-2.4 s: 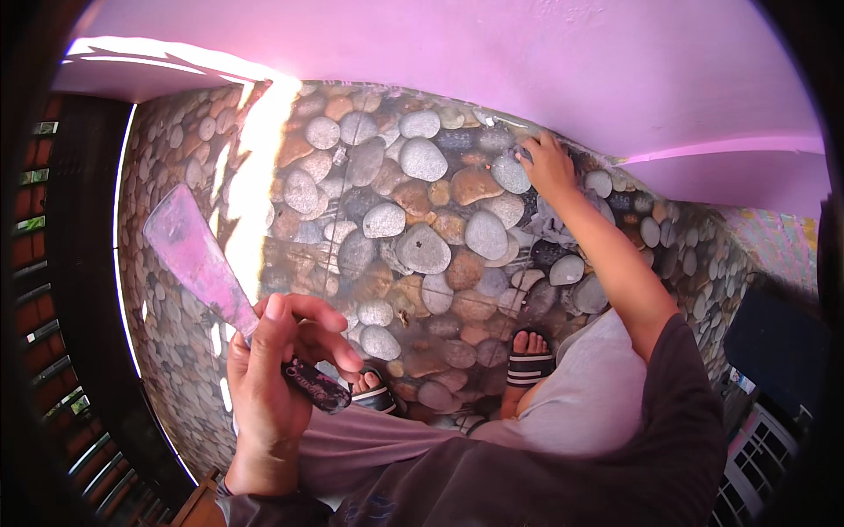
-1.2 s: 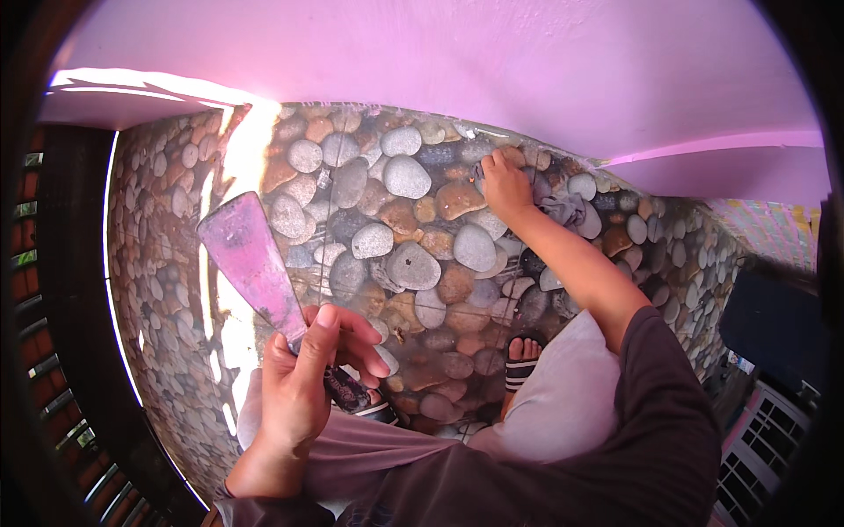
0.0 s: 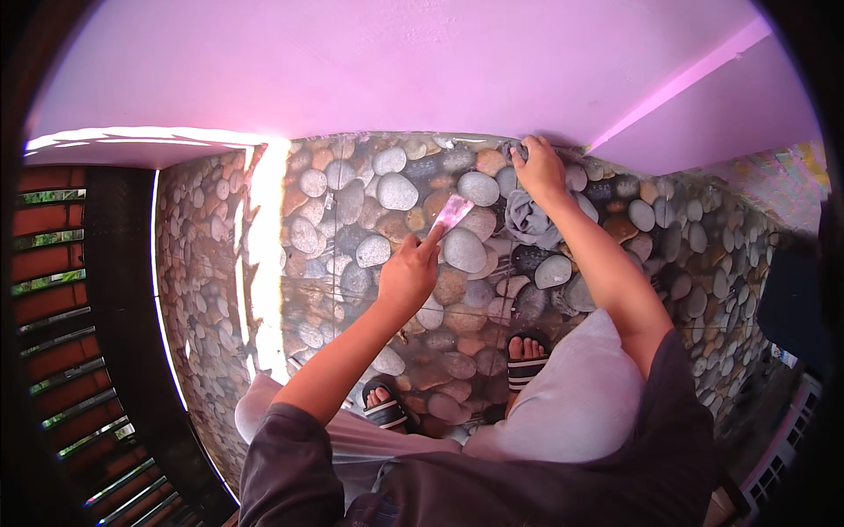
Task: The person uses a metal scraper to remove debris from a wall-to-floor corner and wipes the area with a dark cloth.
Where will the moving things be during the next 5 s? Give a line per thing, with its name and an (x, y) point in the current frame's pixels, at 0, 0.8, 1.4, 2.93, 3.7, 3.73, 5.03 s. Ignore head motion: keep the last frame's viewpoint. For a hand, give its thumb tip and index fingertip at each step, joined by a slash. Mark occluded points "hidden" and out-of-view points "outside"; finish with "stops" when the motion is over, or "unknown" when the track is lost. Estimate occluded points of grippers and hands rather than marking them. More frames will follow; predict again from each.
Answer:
pink-stained metal scraper: (447, 219) (472, 184) (474, 185) (461, 183) (410, 212) (397, 215) (383, 256)
dark gray cloth: (526, 213) (534, 213) (536, 212) (532, 215) (553, 202) (553, 201) (538, 204)
left hand: (436, 253)/(438, 223) (467, 206)/(462, 199) (465, 205)/(462, 200) (456, 200)/(454, 197) (391, 235)/(401, 219) (379, 241)/(390, 224) (354, 296)/(366, 266)
right hand: (516, 151)/(525, 143) (524, 150)/(535, 144) (522, 149)/(533, 144) (514, 152)/(526, 145) (483, 179)/(490, 167) (479, 183)/(486, 171) (472, 183)/(470, 171)

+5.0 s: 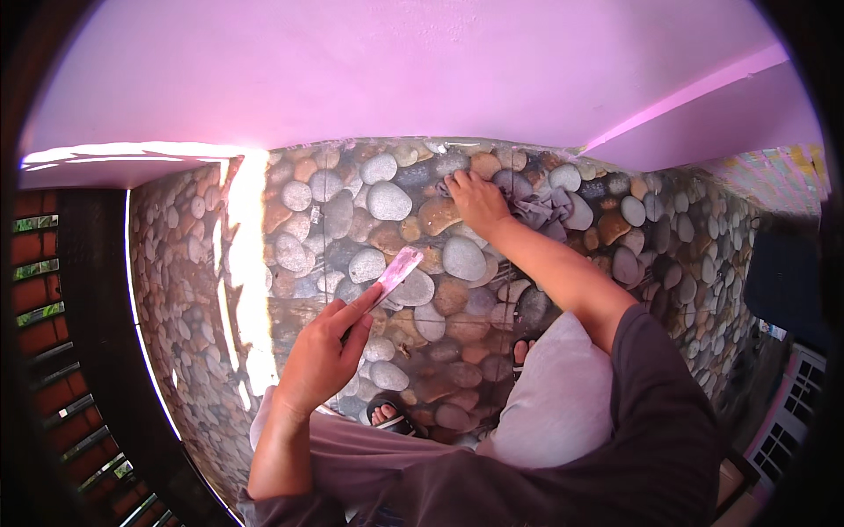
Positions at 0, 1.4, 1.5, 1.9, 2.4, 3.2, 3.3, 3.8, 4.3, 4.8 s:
pink-stained metal scraper: (393, 275) (390, 285) (407, 284) (399, 287) (404, 300) (379, 297) (374, 288) (389, 246) (423, 180) (420, 179)
dark gray cloth: (534, 207) (541, 222) (568, 209) (569, 208) (543, 209) (519, 204) (548, 207) (559, 205) stops
left hand: (365, 322)/(375, 288) (368, 331)/(377, 297) (376, 332)/(385, 298) (373, 334)/(381, 300) (373, 350)/(384, 315) (356, 343)/(364, 310) (353, 332)/(360, 300) (376, 283)/(380, 256) (412, 207)/(419, 188) (412, 201)/(413, 189)
right hand: (467, 188)/(463, 176) (532, 174)/(533, 169) (511, 184)/(513, 181) (520, 178)/(520, 169) (455, 182)/(456, 179) (431, 184)/(427, 172) (460, 174)/(456, 159) (499, 173)/(500, 168) (503, 180)/(503, 175) (502, 183)/(503, 180)

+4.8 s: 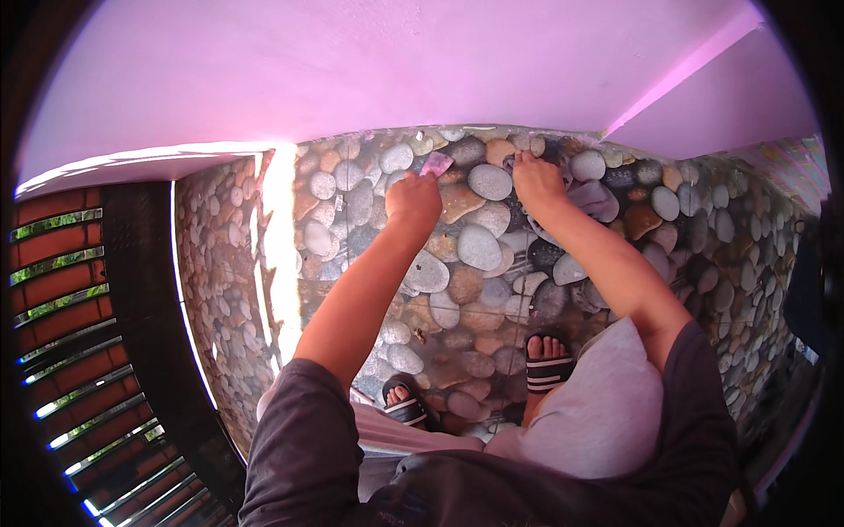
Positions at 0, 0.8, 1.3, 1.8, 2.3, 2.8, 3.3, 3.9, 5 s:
pink-stained metal scraper: (434, 167) (445, 164) (455, 160) (460, 150) (475, 172) (398, 203) (271, 279) (147, 319) (235, 198)
dark gray cloth: (587, 198) (587, 196) (586, 196) (586, 197) (588, 199) (555, 215) (324, 296) (205, 361) (176, 423)
left hand: (425, 189)/(428, 177) (443, 193)/(441, 181) (454, 188)/(450, 179) (456, 177)/(452, 170) (463, 195)/(463, 184) (391, 230)/(394, 211) (292, 345)/(307, 282) (154, 373)/(165, 326) (161, 422)/(164, 393)
right hand: (521, 169)/(523, 166) (522, 164)/(524, 157) (521, 165)/(522, 154) (523, 166)/(522, 156) (525, 164)/(527, 153) (524, 161)/(531, 156) (304, 294)/(298, 250) (185, 327)/(191, 311) (232, 207)/(228, 186)

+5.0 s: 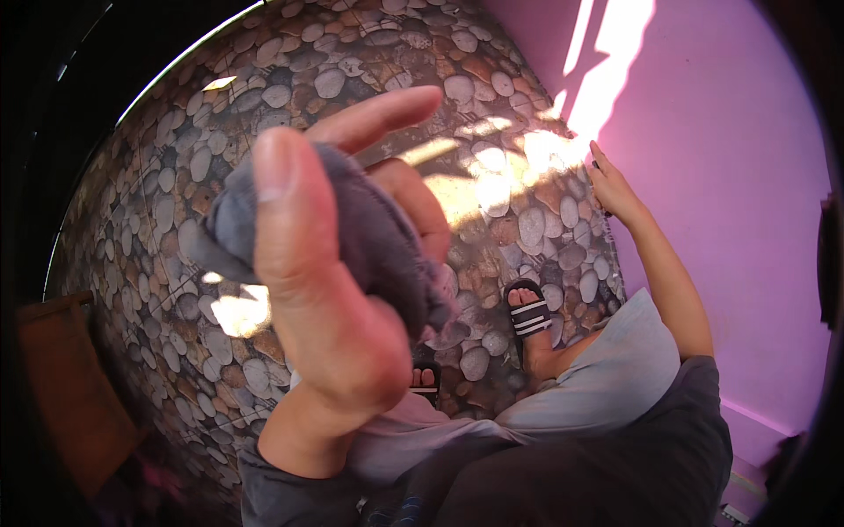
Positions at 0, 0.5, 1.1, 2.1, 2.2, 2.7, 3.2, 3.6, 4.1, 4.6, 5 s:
pink-stained metal scraper: (595, 161) (567, 183) (567, 176) (568, 176) (567, 167) (570, 175) (570, 175) (572, 168) (574, 179) stops
dark gray cloth: (350, 237) (270, 362) (342, 316) (344, 321) (341, 315) (341, 322) (348, 312) (350, 326) (348, 324) (359, 322) (361, 323)
left hand: (290, 138)/(430, 120) (106, 391)/(134, 322) (132, 314)/(180, 252) (144, 298)/(199, 239) (142, 297)/(198, 239) (148, 294)/(207, 239) (155, 288)/(217, 236) (150, 298)/(218, 242) (155, 298)/(220, 246) (164, 292)/(232, 247) (164, 291)/(234, 247)
right hand: (594, 164)/(595, 143) (574, 197)/(569, 189) (575, 194)/(565, 185) (570, 185)/(564, 178) (569, 182)/(564, 175) (577, 190)/(568, 182) (580, 192)/(571, 186) (578, 185)/(570, 179) (579, 194)/(573, 187) stops

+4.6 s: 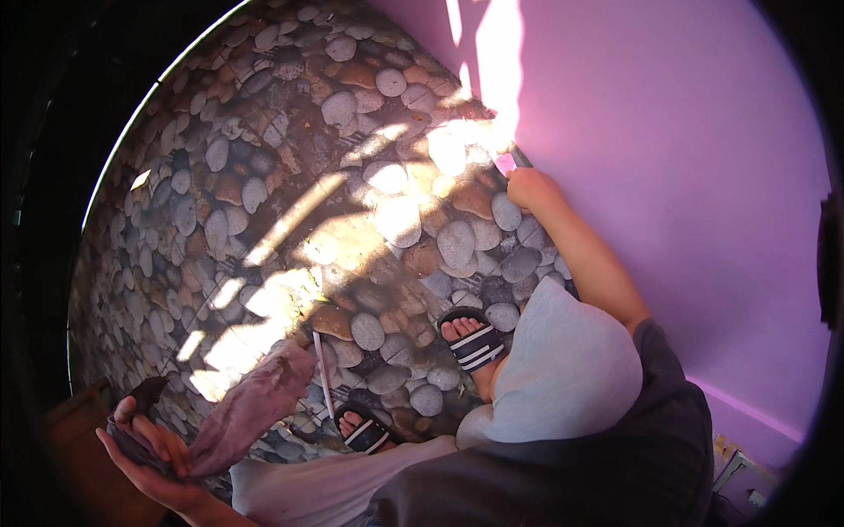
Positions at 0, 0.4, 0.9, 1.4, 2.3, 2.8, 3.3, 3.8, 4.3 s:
dark gray cloth: (231, 422) (231, 424) (234, 434) (233, 436) (233, 426) (234, 431) (234, 430) (224, 433) (213, 446)
right hand: (516, 182)/(511, 179) (516, 184)/(511, 180) (513, 181)/(508, 177) (512, 182)/(509, 179) (510, 172)/(502, 165) (511, 168)/(502, 163) stops

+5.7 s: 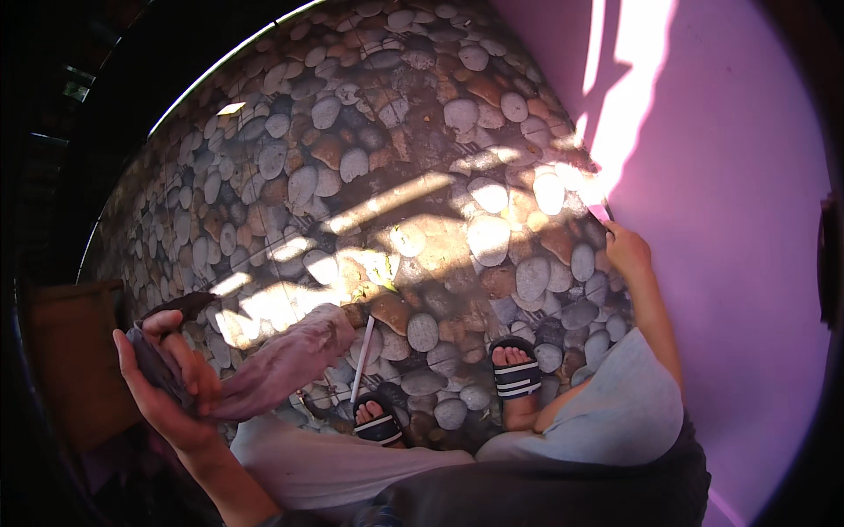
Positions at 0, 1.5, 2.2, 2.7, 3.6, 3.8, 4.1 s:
pink-stained metal scraper: (601, 215) (586, 187) (600, 205) (602, 212) (623, 280) (621, 255) (620, 250)
dark gray cloth: (264, 377) hidden (283, 368) (287, 366) (293, 380) (281, 386) (284, 383)
right hand: (607, 233)/(605, 219) (589, 198)/(584, 193) (603, 217)/(599, 205) (608, 228)/(605, 215) (620, 304)/(625, 304) (616, 285)/(621, 288) (615, 281)/(619, 283)

